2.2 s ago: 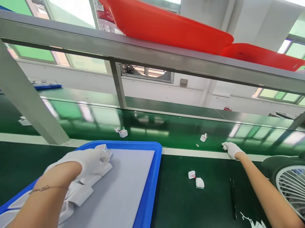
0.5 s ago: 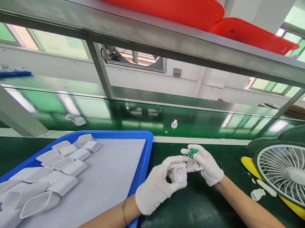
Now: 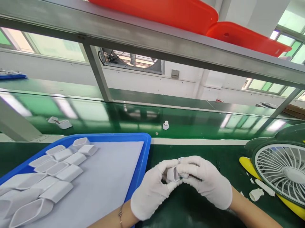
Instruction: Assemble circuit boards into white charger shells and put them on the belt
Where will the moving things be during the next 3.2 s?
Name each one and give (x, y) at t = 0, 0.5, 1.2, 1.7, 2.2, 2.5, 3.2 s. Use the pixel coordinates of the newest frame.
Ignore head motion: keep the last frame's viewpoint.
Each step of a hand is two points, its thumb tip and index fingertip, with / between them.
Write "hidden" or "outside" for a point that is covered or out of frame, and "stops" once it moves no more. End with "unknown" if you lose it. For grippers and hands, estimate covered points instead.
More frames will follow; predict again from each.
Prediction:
white charger shell: (173, 175) (171, 176) (172, 181) (174, 175) (173, 177) (174, 180) (169, 171)
circuit board with plug cap: (183, 172) (183, 174) (187, 177) (190, 166) (183, 176) (183, 178) (176, 163)
left hand: (179, 179)/(179, 165) (178, 180)/(179, 168) (181, 183)/(180, 174) (179, 178)/(178, 167) (177, 180)/(180, 170) (177, 182)/(180, 174) (175, 172)/(175, 162)
right hand: (182, 178)/(177, 177) (179, 189)/(172, 168) (181, 186)/(180, 172) (190, 172)/(185, 161) (189, 177)/(178, 161) (192, 181)/(176, 162) (186, 175)/(192, 143)

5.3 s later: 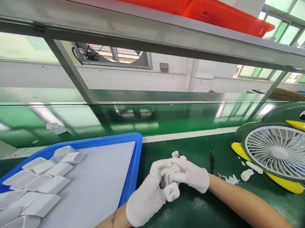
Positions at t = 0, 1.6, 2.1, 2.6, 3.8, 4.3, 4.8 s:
white charger shell: (172, 177) hidden (169, 125) stops
circuit board with plug cap: (172, 185) hidden (167, 122) stops
white charger shell: (63, 152) hidden hidden hidden (164, 165) (166, 170) (163, 169)
circuit board with plug cap: (181, 158) (181, 158) (182, 158) (180, 141) (173, 162) (171, 167) (178, 173)

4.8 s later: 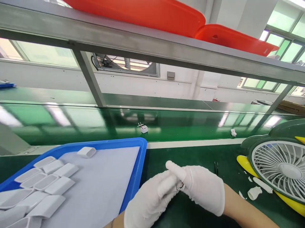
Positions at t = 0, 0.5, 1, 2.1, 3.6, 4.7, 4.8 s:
white charger shell: (164, 180) (161, 181) (165, 197) (158, 177) (151, 129) stops
circuit board with plug cap: (182, 185) (163, 167) (167, 180) (157, 164) (149, 126) stops
white charger shell: (87, 152) (87, 152) (87, 152) (87, 152) hidden (166, 171) (170, 174)
circuit board with plug cap: (233, 132) (233, 132) (233, 132) (233, 132) (192, 136) (182, 159) (181, 160)
left hand: (177, 186)/(183, 178) (174, 177)/(162, 179) (177, 193)/(167, 184) (169, 167)/(164, 171) unknown
right hand: (177, 183)/(160, 170) (174, 192)/(170, 167) (171, 199)/(172, 180) (181, 161)/(168, 153) (188, 128)/(187, 128) (178, 172)/(176, 159) (180, 170)/(173, 161)

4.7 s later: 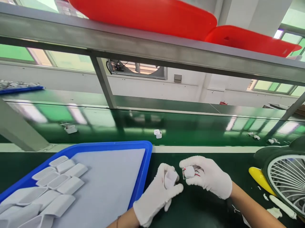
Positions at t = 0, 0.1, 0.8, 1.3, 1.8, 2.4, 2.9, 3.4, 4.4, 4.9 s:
white charger shell: (170, 179) (174, 183) (173, 189) (180, 197) (174, 191) (164, 191) (167, 187) (164, 188) hidden hidden
circuit board with plug cap: (189, 172) (188, 173) (181, 184) (190, 191) (172, 176) (166, 177) (172, 183) (167, 179) hidden hidden
circuit board with plug cap: (273, 141) (273, 141) (273, 141) (273, 141) (273, 141) (273, 141) (273, 141) (273, 141) (201, 132) (206, 183)
left hand: (183, 186)/(174, 177) (182, 189)/(179, 177) (179, 189)/(180, 182) (182, 197)/(186, 202) (182, 178)/(170, 184) (173, 165)/(176, 184) (172, 166)/(165, 183) (171, 164)/(169, 179) unknown
right hand: (184, 184)/(181, 168) (186, 181)/(179, 170) (187, 183)/(169, 176) (189, 195)/(180, 158) (173, 201)/(174, 179) (178, 176)/(173, 188) (165, 194)/(171, 181) (171, 186)/(170, 179) (200, 137)/(202, 134) (206, 178)/(203, 167)

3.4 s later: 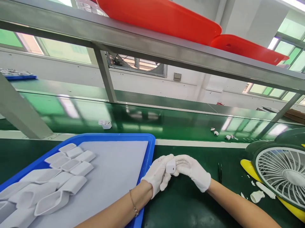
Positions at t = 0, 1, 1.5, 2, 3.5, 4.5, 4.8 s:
white charger shell: (171, 167) hidden hidden hidden (179, 173) (181, 172) (180, 175)
circuit board with plug cap: (229, 137) (200, 128) (204, 171) stops
black tweezers: (220, 174) hidden hidden (218, 164) (208, 179) (209, 176) (205, 178)
right hand: (175, 168)/(173, 164) (198, 132)/(200, 130) (203, 165)/(201, 157) (214, 166)/(217, 170) (201, 180)/(196, 173) (202, 181)/(199, 176) (196, 183)/(194, 170)

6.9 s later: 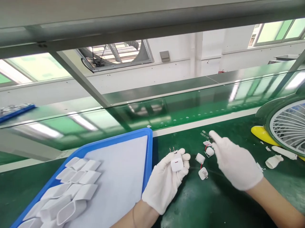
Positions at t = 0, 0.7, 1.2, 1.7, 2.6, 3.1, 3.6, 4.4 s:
white charger shell: (177, 164) (166, 106) (129, 117) stops
circuit board with plug cap: (173, 154) (165, 103) (124, 112) stops
circuit board with plug cap: (209, 149) (209, 149) (214, 144) (208, 133) (195, 121) (192, 133) (181, 158) (187, 165)
white charger shell: hidden hidden hidden (109, 143) (174, 149) (177, 152) (180, 159) (185, 165)
black tweezers: (210, 139) (238, 142) stops
left hand: (178, 152)/(184, 150) (175, 106)/(173, 105) (119, 117)/(120, 116) (110, 128)/(113, 127) (181, 153)/(184, 138) (189, 157)/(184, 146) (184, 161)/(180, 149) (186, 165)/(191, 151)
right hand: (218, 148)/(211, 136) (221, 153)/(201, 146) (215, 144)/(208, 135) (215, 128)/(205, 119) (197, 126)/(193, 112) (191, 141)/(187, 130) (195, 156)/(179, 162) (189, 165)/(167, 146)

